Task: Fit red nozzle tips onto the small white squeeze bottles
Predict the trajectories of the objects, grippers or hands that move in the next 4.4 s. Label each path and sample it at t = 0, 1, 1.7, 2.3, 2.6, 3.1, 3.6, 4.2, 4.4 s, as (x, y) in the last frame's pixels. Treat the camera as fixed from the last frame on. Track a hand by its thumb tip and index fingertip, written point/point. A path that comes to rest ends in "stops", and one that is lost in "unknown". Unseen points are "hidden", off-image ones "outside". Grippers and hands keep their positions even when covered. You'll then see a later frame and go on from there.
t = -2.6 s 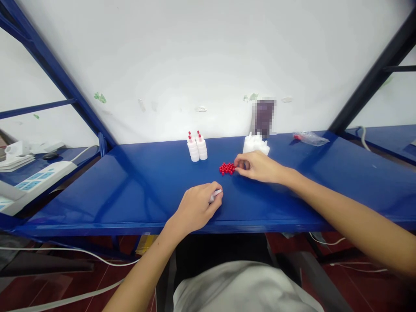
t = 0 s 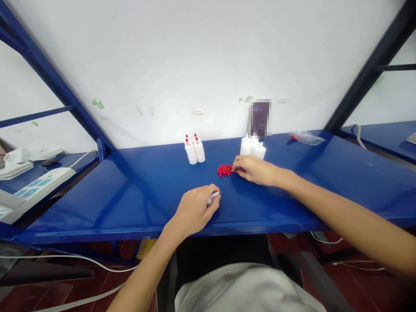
small white squeeze bottle: (212, 198) (213, 197) (258, 155) (261, 152) (261, 152) (261, 152) (261, 152) hidden hidden
small white squeeze bottle: hidden hidden (207, 197) (210, 199) (212, 202) (211, 199) (212, 201) (236, 161) (259, 155)
left hand: (219, 195)/(219, 199) (219, 195)/(219, 199) (214, 192)/(214, 195) (221, 197)/(215, 200) (220, 199)/(215, 207) (220, 195)/(217, 201) (222, 197)/(217, 202) (203, 173)/(200, 187) (186, 145)/(183, 145)
right hand: (239, 171)/(234, 175) (233, 168)/(226, 166) (250, 144)/(249, 147) (227, 185)/(226, 178) (215, 200)/(222, 201) (233, 167)/(242, 170) (228, 178)/(239, 178) (241, 152)/(242, 159) (254, 134)/(259, 142)

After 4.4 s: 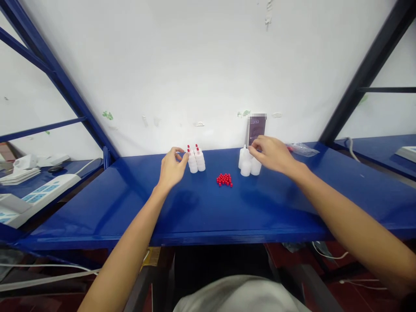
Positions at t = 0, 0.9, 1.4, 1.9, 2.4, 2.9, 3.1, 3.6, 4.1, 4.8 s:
small white squeeze bottle: (192, 163) (195, 175) (211, 206) (202, 198) (205, 198) (221, 187) (240, 180) (247, 172) (244, 169) (240, 163)
red nozzle tip: (188, 150) (200, 171) (220, 197) hidden hidden hidden hidden hidden hidden hidden
left hand: (187, 155)/(185, 155) (202, 174)/(202, 174) (218, 206)/(213, 211) (212, 197)/(209, 195) (217, 198)/(214, 196) (220, 202)/(215, 195) (220, 201)/(213, 201) (220, 202)/(214, 202) (215, 203)/(214, 200) (212, 200)/(220, 191)
right hand: (250, 147)/(255, 154) (223, 183)/(229, 180) (216, 202)/(226, 203) (230, 181)/(235, 185) (226, 186)/(225, 184) (225, 182)/(224, 185) (239, 177)/(244, 180) (247, 174)/(245, 173) (231, 174)/(233, 175) (225, 181)/(234, 191)

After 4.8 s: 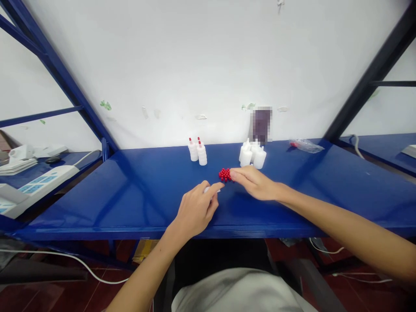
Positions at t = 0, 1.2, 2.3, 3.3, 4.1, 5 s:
small white squeeze bottle: (208, 190) (213, 193) (214, 195) (215, 196) (247, 165) (246, 156)
red nozzle tip: hidden hidden hidden hidden (215, 188) (228, 186)
left hand: (215, 195)/(223, 185) (218, 196)/(221, 189) (219, 195)/(221, 184) (221, 197)/(222, 184) (215, 192)/(216, 197) (219, 201)/(219, 206)
right hand: (229, 175)/(238, 185) (230, 182)/(228, 183) (235, 185)/(230, 184) (223, 194)/(224, 195) (247, 159)/(254, 166) (221, 195)/(232, 201)

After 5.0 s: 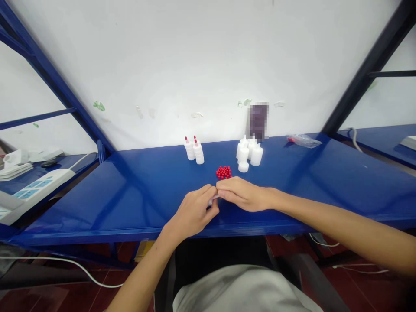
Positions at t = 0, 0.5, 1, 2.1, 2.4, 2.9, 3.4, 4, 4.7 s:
small white squeeze bottle: (211, 201) (211, 198) (212, 199) (212, 198) (224, 179) (244, 161) (244, 152) stops
small white squeeze bottle: hidden hidden hidden hidden (210, 200) (223, 217) (249, 250) (215, 202) hidden
red nozzle tip: hidden hidden hidden hidden (214, 194) (231, 209) (262, 237) hidden hidden
left hand: (216, 201)/(216, 205) (217, 199)/(222, 194) (217, 198)/(222, 194) (218, 199)/(222, 190) (220, 197)/(220, 177) (309, 307)/outside (246, 221)/(246, 220) (214, 191)/(220, 185) outside
right hand: (218, 194)/(229, 200) (233, 186)/(236, 188) (233, 185)/(233, 183) (219, 198)/(230, 197) (231, 172)/(237, 179) (246, 155)/(251, 158) (232, 176)/(232, 177) (215, 200)/(221, 206) (226, 180)/(226, 180)

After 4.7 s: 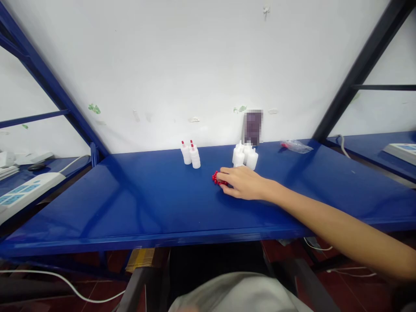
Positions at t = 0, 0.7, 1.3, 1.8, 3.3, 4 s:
small white squeeze bottle: hidden hidden (211, 197) (212, 198) (238, 166) (239, 163)
right hand: (222, 185)/(222, 185) (222, 184)/(219, 183) (216, 204)/(215, 202) (234, 169)/(237, 174) (232, 163)/(236, 165) (223, 177)/(230, 186)

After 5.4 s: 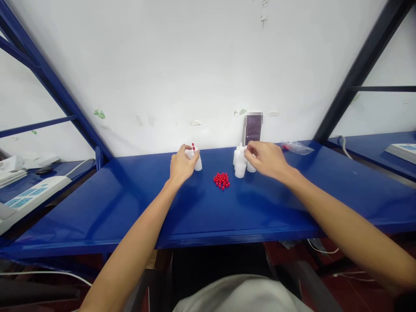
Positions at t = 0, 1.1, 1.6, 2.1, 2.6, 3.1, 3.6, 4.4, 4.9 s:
small white squeeze bottle: (198, 161) (200, 170) (211, 179) (206, 176) (204, 174) (219, 184) (252, 174) (250, 169) hidden
red nozzle tip: (194, 148) (201, 158) (219, 175) hidden hidden hidden hidden hidden hidden
left hand: (198, 151)/(193, 150) (205, 167)/(202, 160) (214, 182)/(218, 179) (207, 180)/(212, 173) (206, 178)/(210, 173) (219, 188)/(221, 181) (211, 176)/(208, 186) (217, 205)/(218, 205) (217, 205)/(219, 194)
right hand: (248, 151)/(251, 157) (229, 172)/(236, 180) (221, 180)/(224, 178) (229, 171)/(239, 180) (231, 194)/(237, 193) (225, 184)/(228, 186) (250, 176)/(258, 178) (217, 201)/(220, 201) (228, 187)/(236, 189)

